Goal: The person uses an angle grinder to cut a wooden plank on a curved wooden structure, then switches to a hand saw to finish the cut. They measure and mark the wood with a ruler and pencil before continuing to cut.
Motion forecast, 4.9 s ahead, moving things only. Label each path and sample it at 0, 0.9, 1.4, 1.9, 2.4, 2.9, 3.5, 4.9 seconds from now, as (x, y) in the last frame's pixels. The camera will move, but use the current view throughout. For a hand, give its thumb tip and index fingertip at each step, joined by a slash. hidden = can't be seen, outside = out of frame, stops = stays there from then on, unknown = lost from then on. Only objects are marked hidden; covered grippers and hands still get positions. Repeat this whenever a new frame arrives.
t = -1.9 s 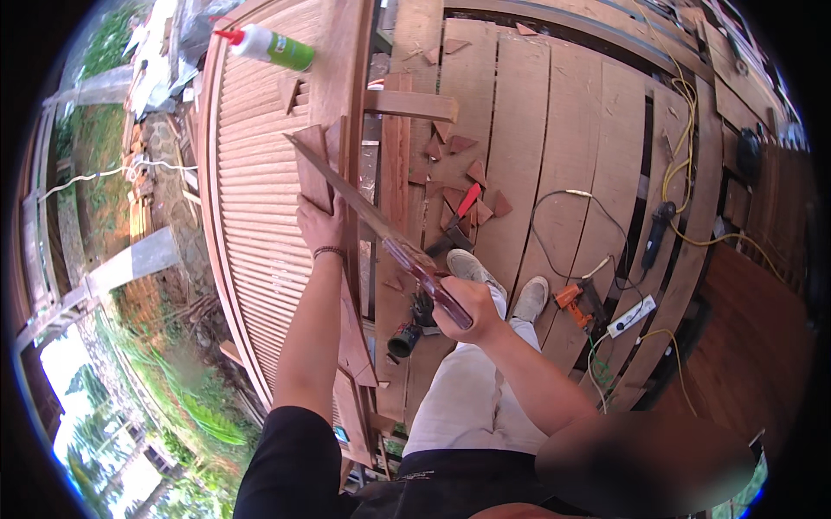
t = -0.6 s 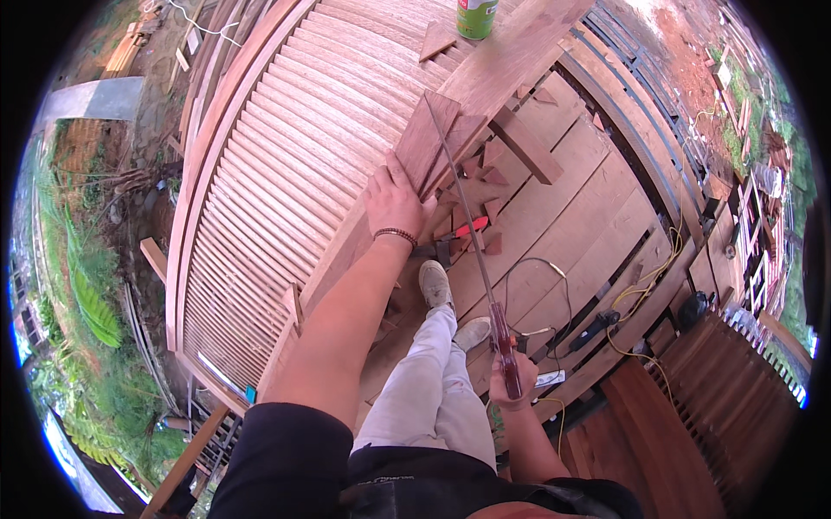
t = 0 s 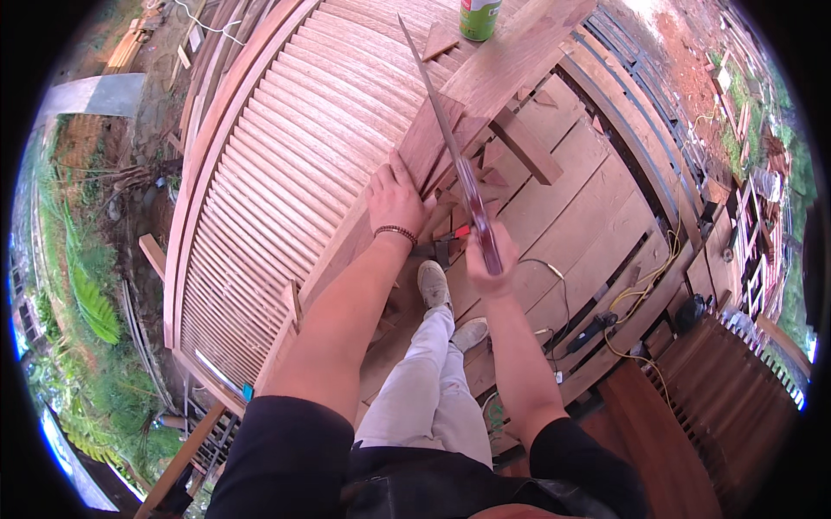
hand saw with red-brown handle: (457, 158) (458, 159) (465, 207) (474, 245) (450, 180) (472, 238) (447, 128) (471, 241)
right hand: (474, 247)/(476, 243) (472, 249)/(474, 244) (480, 299)/(482, 293) (486, 327)/(487, 326) (457, 262)/(464, 249) (488, 327)/(488, 329) (464, 222)/(468, 228) (483, 319)/(484, 319)

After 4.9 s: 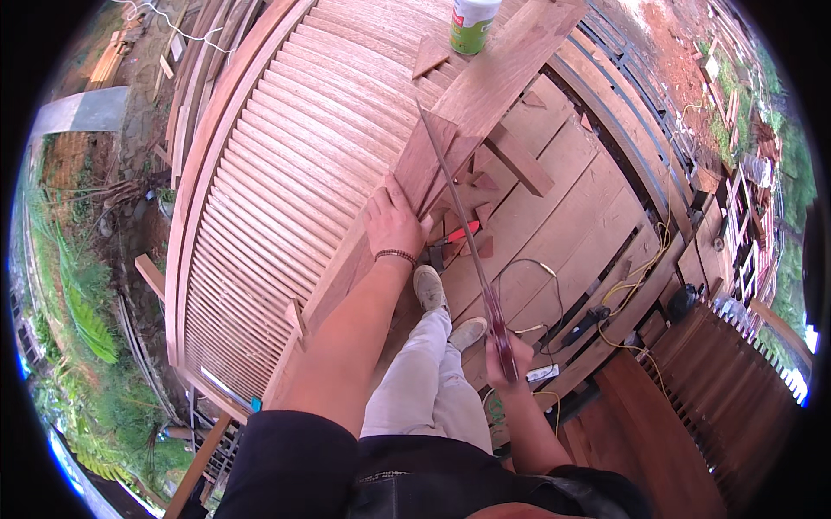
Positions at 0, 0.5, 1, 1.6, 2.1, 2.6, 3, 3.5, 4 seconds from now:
hand saw with red-brown handle: (474, 253) (480, 262) (469, 216) (440, 170) (452, 224) (460, 256) (451, 247) (460, 257) (456, 232)
reddish wooden plank: (370, 240) (375, 237) (372, 231) (384, 225) (379, 217) (377, 221) stops
left hand: (429, 212)/(384, 167) (430, 210)/(387, 167) (427, 220)/(386, 174) (419, 211)/(377, 170) (415, 212)/(374, 169) (415, 212)/(372, 168) (410, 211)/(364, 166) (413, 209)/(373, 166) (413, 221)/(373, 178)
right hand: (487, 327)/(487, 327) (493, 336)/(495, 338) (479, 299)/(479, 301) (447, 243)/(452, 241) (471, 309)/(474, 304) (482, 349)/(486, 344) (478, 341)/(482, 338) (477, 344)/(484, 338) (474, 331)/(477, 325)

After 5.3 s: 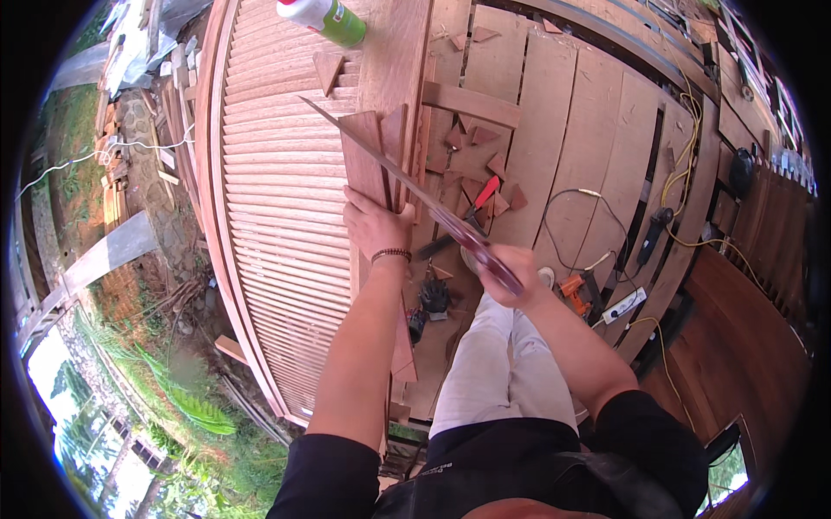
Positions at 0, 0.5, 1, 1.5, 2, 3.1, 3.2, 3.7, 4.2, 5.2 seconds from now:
hand saw with red-brown handle: (422, 197) (404, 163) (408, 153) (451, 198) (478, 216) (395, 139) (444, 195) (480, 229) (445, 186) (427, 174)
right hand: (475, 264)/(477, 258) (462, 235)/(465, 234) (478, 234)/(480, 234) (503, 267)/(505, 265) (522, 289)/(521, 287) (460, 214)/(467, 221) (497, 276)/(500, 275) (504, 277)/(506, 277) (494, 254)/(498, 256) (489, 252)/(492, 255)

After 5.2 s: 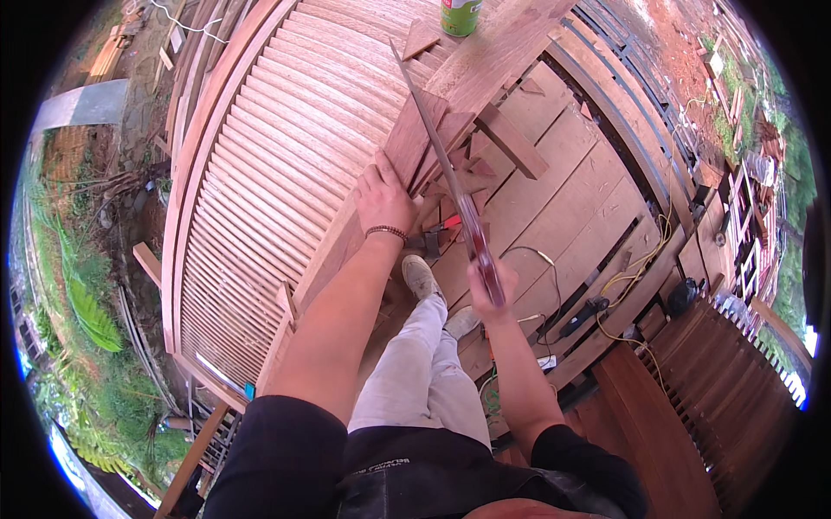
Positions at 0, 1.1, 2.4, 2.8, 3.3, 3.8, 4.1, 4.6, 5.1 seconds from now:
hand saw with red-brown handle: (454, 184) (494, 185) (503, 238) (476, 248) (451, 228) (439, 244) (442, 243) (443, 251) (441, 238)
reddish wooden plank: (362, 213) (370, 210) (308, 188) (318, 137) stops
left hand: (423, 195)/(376, 149) (427, 194)/(381, 148) (265, 152)/(245, 177) (277, 108)/(257, 142) (379, 137)/(370, 123) (376, 120)/(370, 122) (371, 117)/(366, 120) stops
right hand: (475, 277)/(475, 280) (501, 318)/(505, 314) (534, 350)/(533, 345) (499, 349)/(500, 345) (465, 315)/(471, 313) (461, 332)/(469, 332) (466, 334)/(472, 332) (474, 341)/(480, 340) (467, 325)/(474, 322)

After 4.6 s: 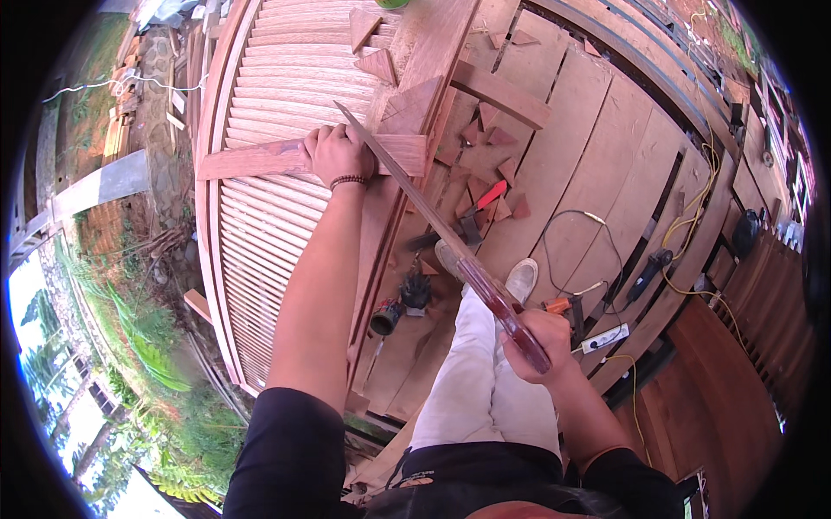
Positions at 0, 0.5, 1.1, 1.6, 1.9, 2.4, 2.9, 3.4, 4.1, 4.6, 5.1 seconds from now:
hand saw with red-brown handle: (447, 236) (440, 223) (422, 195) (484, 231) (434, 172) (466, 215) (489, 236) (454, 190) (473, 255) (434, 230) (395, 170)
right hand: (502, 332)/(509, 330) (492, 314)/(498, 310) (471, 270)/(476, 271) (526, 322)/(527, 322) (491, 270)/(495, 274) (513, 309)/(513, 303) (525, 329)/(526, 326) (497, 271)/(501, 275) (514, 331)/(512, 329) (481, 313)/(483, 305) (467, 290)/(473, 282)

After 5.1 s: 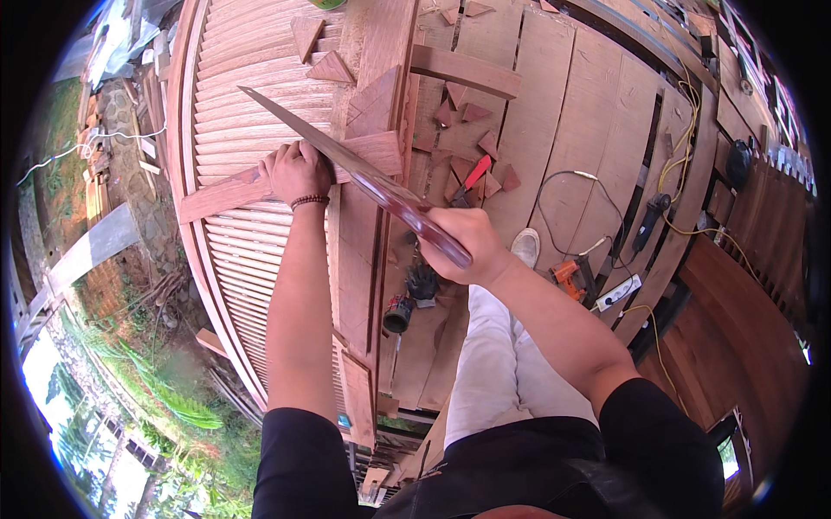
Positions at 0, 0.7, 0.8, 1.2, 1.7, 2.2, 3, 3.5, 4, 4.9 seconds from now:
hand saw with red-brown handle: (364, 175) (446, 242) (376, 185) (380, 183) (381, 193) (442, 249) (467, 219) (485, 220) (455, 190) (421, 164)
reddish wooden plank: (286, 174) (276, 180) (287, 173) (287, 172) (281, 174) (275, 181) (267, 177) (269, 175) (268, 168) (273, 167)
left hand: (301, 142)/(303, 151) (294, 144)/(297, 154) (302, 139)/(305, 148) (300, 139)/(305, 147) (296, 142)/(300, 151) (291, 146)/(296, 154) (303, 137)/(308, 142) (304, 134)/(311, 140) stops
right hand: (466, 280)/(470, 271) (507, 317)/(508, 310) (458, 276)/(459, 265) (460, 276)/(462, 266) (461, 283)/(459, 273) (505, 328)/(506, 320) (536, 312)/(537, 306) (544, 313)/(543, 304) (523, 278)/(523, 274) (484, 236)/(493, 241)

